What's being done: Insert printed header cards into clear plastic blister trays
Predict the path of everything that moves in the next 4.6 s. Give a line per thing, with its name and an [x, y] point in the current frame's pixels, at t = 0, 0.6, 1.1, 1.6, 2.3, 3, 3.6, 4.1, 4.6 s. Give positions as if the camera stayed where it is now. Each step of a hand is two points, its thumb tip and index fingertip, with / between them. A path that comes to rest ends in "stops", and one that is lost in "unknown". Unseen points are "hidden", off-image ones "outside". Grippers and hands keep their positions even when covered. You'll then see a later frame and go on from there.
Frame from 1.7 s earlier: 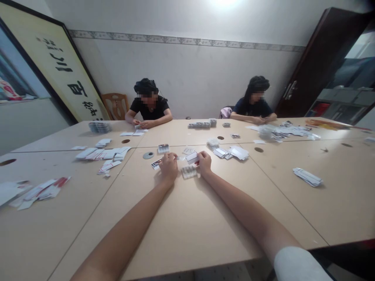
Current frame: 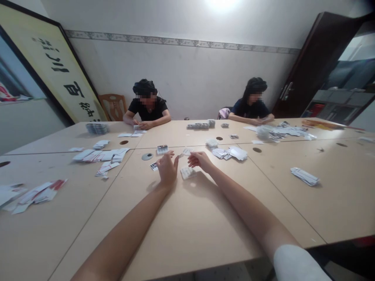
clear plastic tray box: [187, 173] [187, 173] [189, 170] [180, 142] [178, 124] [192, 125] [205, 116] [210, 114] [214, 112]
black printed label card: [181, 155] [187, 157] [214, 139] [206, 117] [235, 77] [229, 73] [225, 87] [231, 87] [234, 83]
left hand: [178, 156]/[174, 153] [186, 162]/[184, 155] [195, 177]/[189, 167] [188, 152]/[183, 130] [173, 131]/[177, 115] [186, 125]/[187, 118] [205, 128]/[209, 121] [202, 123]/[213, 116] [205, 122]/[211, 111]
right hand: [190, 152]/[191, 157] [187, 154]/[188, 156] [204, 150]/[215, 139] [187, 138]/[209, 119] [201, 116]/[233, 85] [204, 117]/[230, 79] [203, 116]/[225, 91] [207, 112]/[231, 88] [211, 106]/[234, 85]

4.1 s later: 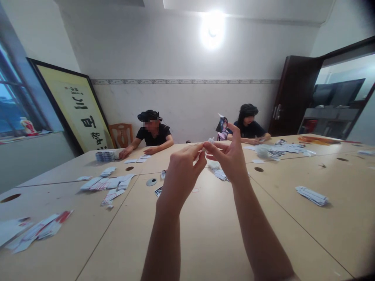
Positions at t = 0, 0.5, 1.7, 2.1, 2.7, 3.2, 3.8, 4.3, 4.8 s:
clear plastic tray box: [208, 147] [210, 146] [206, 145] [199, 149] [195, 151] [195, 152] [197, 152] [198, 152] [207, 146]
black printed label card: [222, 124] [224, 122] [213, 129] [216, 119] [210, 117] [211, 117] [215, 113] [218, 112] [233, 107]
left hand: [203, 152]/[211, 146] [206, 151]/[210, 142] [205, 147]/[200, 146] [204, 150]/[192, 151] [195, 151]/[182, 155] [189, 149]/[182, 147] [194, 149]/[183, 150] [199, 149]/[182, 149] [204, 144]/[198, 137]
right hand: [206, 144]/[224, 123] [209, 140]/[225, 121] [215, 134]/[210, 129] [208, 139]/[218, 121] [199, 149]/[211, 121] [200, 149]/[210, 120] [201, 153]/[211, 119] [202, 152]/[217, 116] [212, 149]/[237, 111]

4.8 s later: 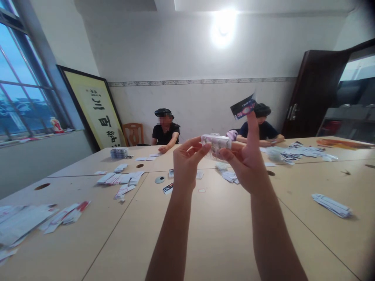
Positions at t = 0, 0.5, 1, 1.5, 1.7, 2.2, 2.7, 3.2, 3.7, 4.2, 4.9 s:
clear plastic tray box: [216, 147] [215, 148] [217, 148] [221, 149] [223, 149] [224, 149] [223, 156] [222, 164] [223, 155] [227, 154] [232, 154]
black printed label card: [243, 107] [243, 105] [248, 105] [249, 107] [251, 106] [254, 106] [242, 111] [231, 120] [242, 115] [246, 113] [246, 112]
left hand: [212, 145]/[206, 137] [211, 144]/[207, 143] [211, 145]/[207, 141] [216, 146]/[212, 141] [218, 147]/[214, 140] [222, 151]/[215, 141] [222, 157]/[213, 154] [217, 162]/[212, 159] [221, 169]/[215, 144] [228, 164]/[220, 142] [234, 166]/[227, 143]
right hand: [221, 149]/[248, 112] [217, 151]/[236, 114] [219, 150]/[252, 112] [225, 150]/[254, 112] [226, 149]/[255, 110] [228, 150]/[258, 111] [227, 153]/[250, 116] [223, 158]/[237, 122] [227, 150]/[247, 117] [225, 152]/[250, 114] [225, 154]/[251, 113]

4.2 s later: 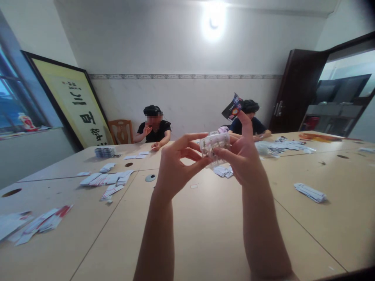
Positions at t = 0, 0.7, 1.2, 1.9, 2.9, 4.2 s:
clear plastic tray box: [215, 149] [220, 150] [223, 149] [219, 149] [224, 149] [227, 149]
black printed label card: [233, 108] [233, 106] [239, 107] [240, 103] [248, 101] [250, 100]
left hand: [215, 160]/[207, 137] [221, 161]/[215, 138] [223, 165]/[218, 141] [217, 161]/[215, 136] [218, 163]/[220, 137] [219, 161]/[222, 136]
right hand: [213, 148]/[237, 109] [212, 149]/[238, 108] [217, 153]/[243, 108] [214, 151]/[246, 106] [217, 154]/[252, 103] [218, 154]/[252, 103]

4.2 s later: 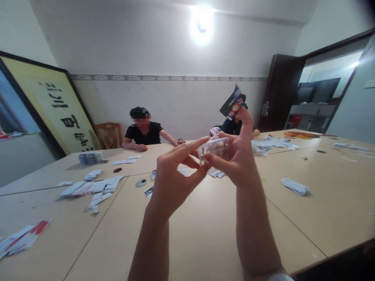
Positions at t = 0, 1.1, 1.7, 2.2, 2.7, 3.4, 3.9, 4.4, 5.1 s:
clear plastic tray box: [213, 151] [213, 151] [217, 153] [208, 145] [211, 143] [212, 145] [211, 143] [192, 148] [196, 149]
black printed label card: [233, 103] [237, 101] [243, 102] [242, 104] [243, 105] [242, 105] [255, 103] [238, 136] [230, 139]
left hand: [207, 163]/[208, 139] [208, 164]/[212, 140] [211, 167]/[221, 144] [202, 157]/[205, 136] [207, 156]/[210, 138] [207, 157]/[213, 138] [208, 157]/[207, 134] [190, 150]/[186, 133] [199, 154]/[187, 140]
right hand: [204, 157]/[235, 106] [208, 152]/[245, 102] [215, 156]/[243, 106] [212, 146]/[245, 105] [209, 147]/[245, 107] [210, 146]/[247, 106] [212, 148]/[252, 108] [241, 131]/[245, 139] [224, 137]/[233, 137]

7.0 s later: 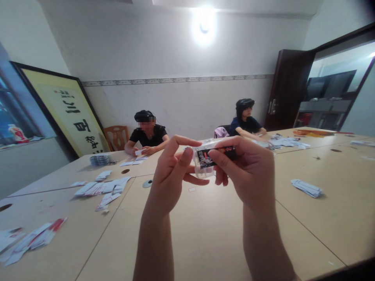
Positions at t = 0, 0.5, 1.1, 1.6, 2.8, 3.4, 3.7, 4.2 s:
black printed label card: [216, 156] [216, 154] [222, 149] [199, 220] [212, 152] [215, 150] stops
left hand: [195, 148]/[199, 148] [199, 148]/[200, 147] [204, 150]/[201, 152] [202, 151]/[199, 152] [201, 149]/[200, 145] [202, 148]/[200, 145] stops
right hand: [209, 152]/[214, 154] [210, 150]/[214, 153] [214, 145]/[220, 150] [193, 229]/[200, 230] [206, 147]/[211, 153] [208, 145]/[213, 152] stops

